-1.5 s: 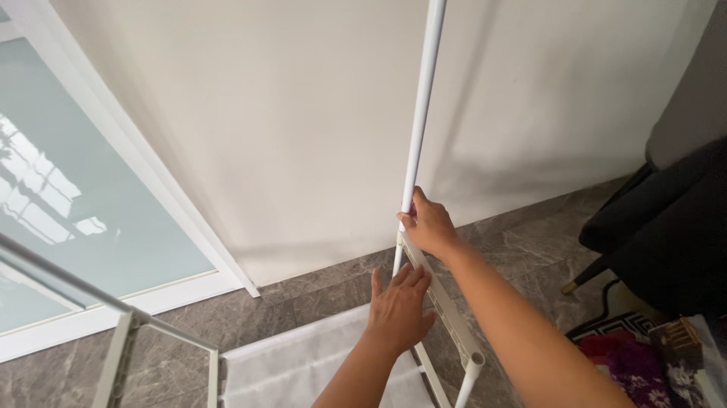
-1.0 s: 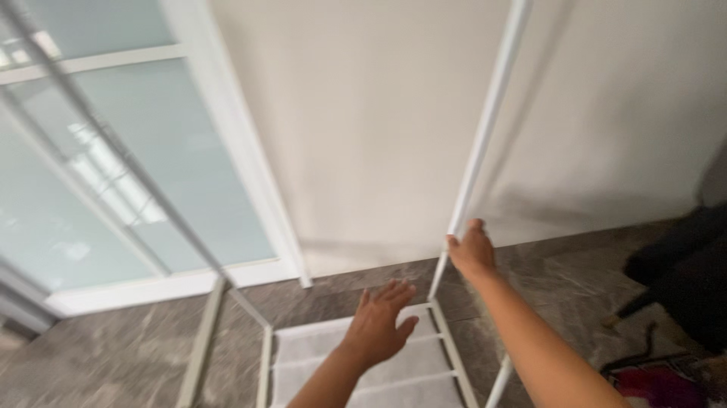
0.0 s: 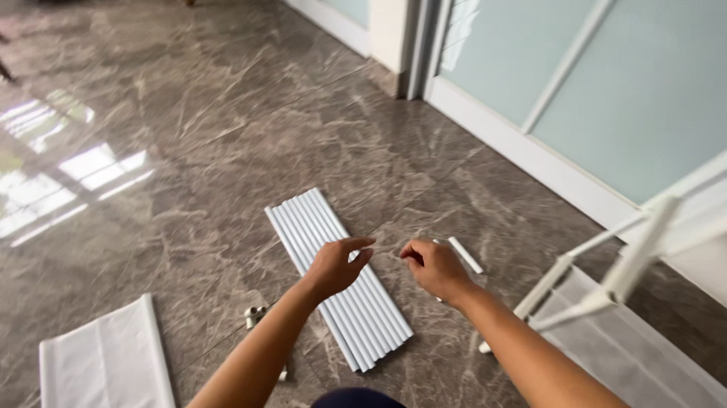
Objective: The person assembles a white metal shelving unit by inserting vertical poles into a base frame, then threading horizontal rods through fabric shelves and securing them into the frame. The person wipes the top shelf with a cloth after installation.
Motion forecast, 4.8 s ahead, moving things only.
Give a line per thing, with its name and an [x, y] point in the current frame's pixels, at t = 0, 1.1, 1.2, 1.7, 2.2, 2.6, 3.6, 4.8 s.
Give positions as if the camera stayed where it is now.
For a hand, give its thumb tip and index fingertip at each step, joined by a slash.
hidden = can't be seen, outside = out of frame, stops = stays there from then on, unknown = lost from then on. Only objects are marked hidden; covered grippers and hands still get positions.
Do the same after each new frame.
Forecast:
long white metal rod: [366, 265] [359, 244] [352, 227] [476, 127] outside outside outside outside
left hand: [369, 253]/[372, 242] [330, 282]/[328, 278] [336, 261]/[328, 256] [528, 141]/[515, 133] outside outside [645, 265]/[649, 229] [724, 317]/outside
right hand: [407, 260]/[406, 259] [399, 304]/[399, 295] [396, 299]/[399, 288] [558, 320]/[560, 295] outside outside outside outside

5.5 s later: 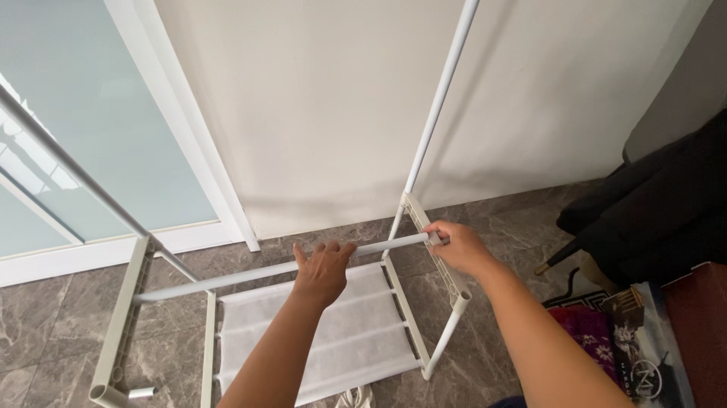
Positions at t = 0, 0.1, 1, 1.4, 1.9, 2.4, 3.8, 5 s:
long white metal rod: [290, 267] [288, 268] [284, 269] [286, 268] [322, 274] [322, 274] hidden hidden
white fabric shelf sheet: hidden hidden hidden hidden hidden hidden outside [21, 318]
left hand: [334, 261]/[353, 246] [333, 263]/[352, 248] [333, 264]/[355, 250] [336, 267]/[356, 251] [293, 274]/[288, 249] [164, 307]/[165, 302] outside outside
right hand: [430, 250]/[424, 233] [429, 249]/[423, 235] [429, 249]/[431, 231] [428, 252]/[428, 233] [330, 255]/[325, 241] [330, 260]/[330, 253] outside outside

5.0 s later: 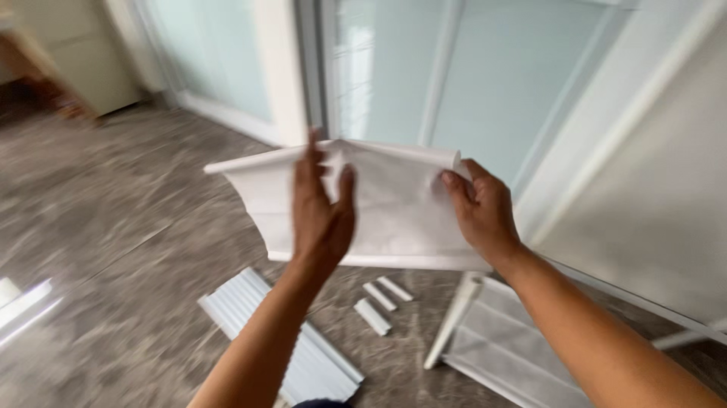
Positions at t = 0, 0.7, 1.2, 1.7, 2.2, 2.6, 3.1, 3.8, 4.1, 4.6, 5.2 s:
white fabric shelf sheet: [366, 206] [582, 307] [574, 308] [565, 309] [565, 309] [565, 309] [565, 309] [565, 309] [565, 309] [531, 323] [539, 269]
long white metal rod: [307, 325] [307, 325] [307, 325] [307, 325] [307, 325] [302, 321] [302, 299] [682, 128] outside outside outside
left hand: [349, 173]/[314, 140] [485, 251]/[465, 245] [514, 264]/[508, 255] [442, 258]/[438, 257] [319, 332]/[320, 337] [314, 349]/[315, 353] [320, 322]/[311, 326] [599, 197]/[587, 196] [599, 260]/[578, 263] [626, 307]/[599, 311] [626, 243]/[627, 243]
right hand: [446, 179]/[444, 174] outside outside [489, 284]/[484, 281] [350, 344]/[351, 342] [349, 367]/[352, 362] [359, 365]/[360, 356] [623, 221]/[645, 200] outside [693, 252]/[700, 254] outside

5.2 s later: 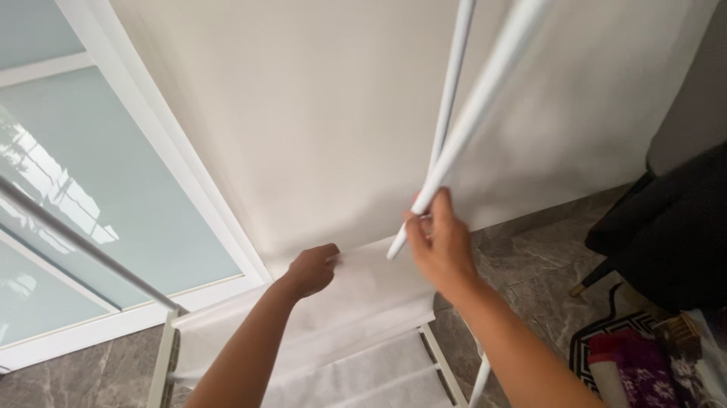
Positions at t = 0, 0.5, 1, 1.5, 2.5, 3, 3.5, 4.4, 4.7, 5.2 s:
white fabric shelf sheet: [307, 312] [308, 311] [311, 313] [306, 328] [283, 328] [285, 330] [295, 321] stops
long white metal rod: [468, 125] [654, 117] [639, 129] [518, 178] [401, 243] [331, 264] [311, 270] [278, 284] stops
left hand: [332, 262]/[337, 257] [305, 270]/[312, 260] [312, 272]/[317, 260] [377, 268]/[362, 267] [392, 254]/[383, 246] [392, 254]/[385, 247] [391, 254]/[392, 245] [387, 254]/[382, 254] stops
right hand: [407, 216]/[417, 204] [512, 176]/[521, 167] [498, 186]/[506, 179] [464, 199]/[460, 200] [521, 204]/[508, 211] [496, 212]/[485, 219] [456, 225]/[455, 233] [425, 249]/[422, 244] stops

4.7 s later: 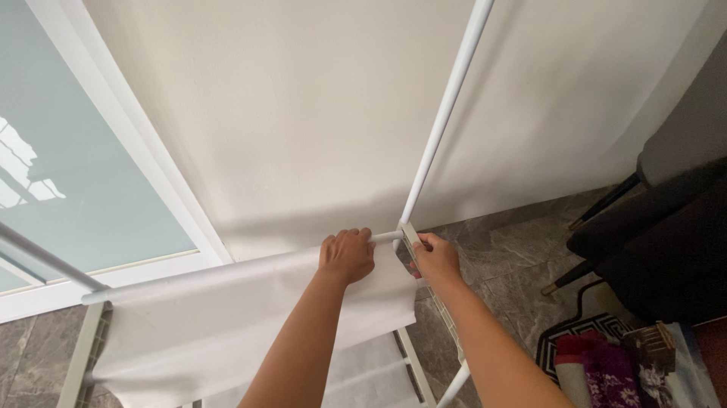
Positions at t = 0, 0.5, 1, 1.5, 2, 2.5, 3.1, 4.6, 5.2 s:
white fabric shelf sheet: [256, 323] [256, 325] [263, 340] stops
long white metal rod: [244, 269] [245, 268] [261, 268] [286, 273] [301, 268] [301, 269] [301, 271] [261, 276] [261, 276]
left hand: [370, 245]/[366, 247] [373, 244]/[369, 244] [353, 255]/[348, 228] [128, 334]/[101, 303] [126, 338]/[119, 300] [116, 340]/[126, 305] [119, 338]/[108, 308] [416, 284]/[417, 269] [411, 281]/[419, 265]
right hand: [415, 244]/[411, 239] [412, 244]/[408, 240] [413, 243]/[420, 225] [173, 285]/[171, 282] [123, 297]/[148, 297] [132, 305]/[140, 302] [137, 307]/[148, 306] [433, 279]/[429, 261] [432, 283]/[428, 266]

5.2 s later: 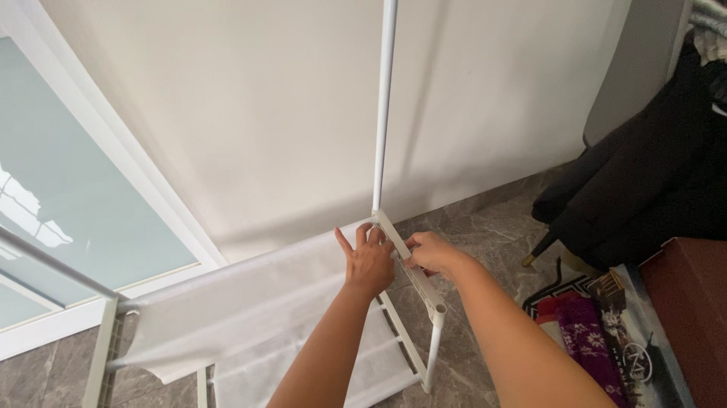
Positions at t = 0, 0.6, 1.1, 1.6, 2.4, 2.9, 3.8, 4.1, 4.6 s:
long white metal rod: hidden hidden hidden outside outside outside outside [393, 168] [459, 141]
left hand: [386, 262]/[392, 248] [391, 265]/[395, 255] [369, 277]/[359, 242] outside outside outside [50, 282]/[124, 270] [318, 306]/[315, 310] [329, 302]/[335, 297]
right hand: [404, 262]/[401, 249] [404, 259]/[401, 249] [364, 241]/[362, 226] outside outside outside [232, 334]/[249, 313] [370, 236]/[385, 217] [419, 206]/[434, 185]

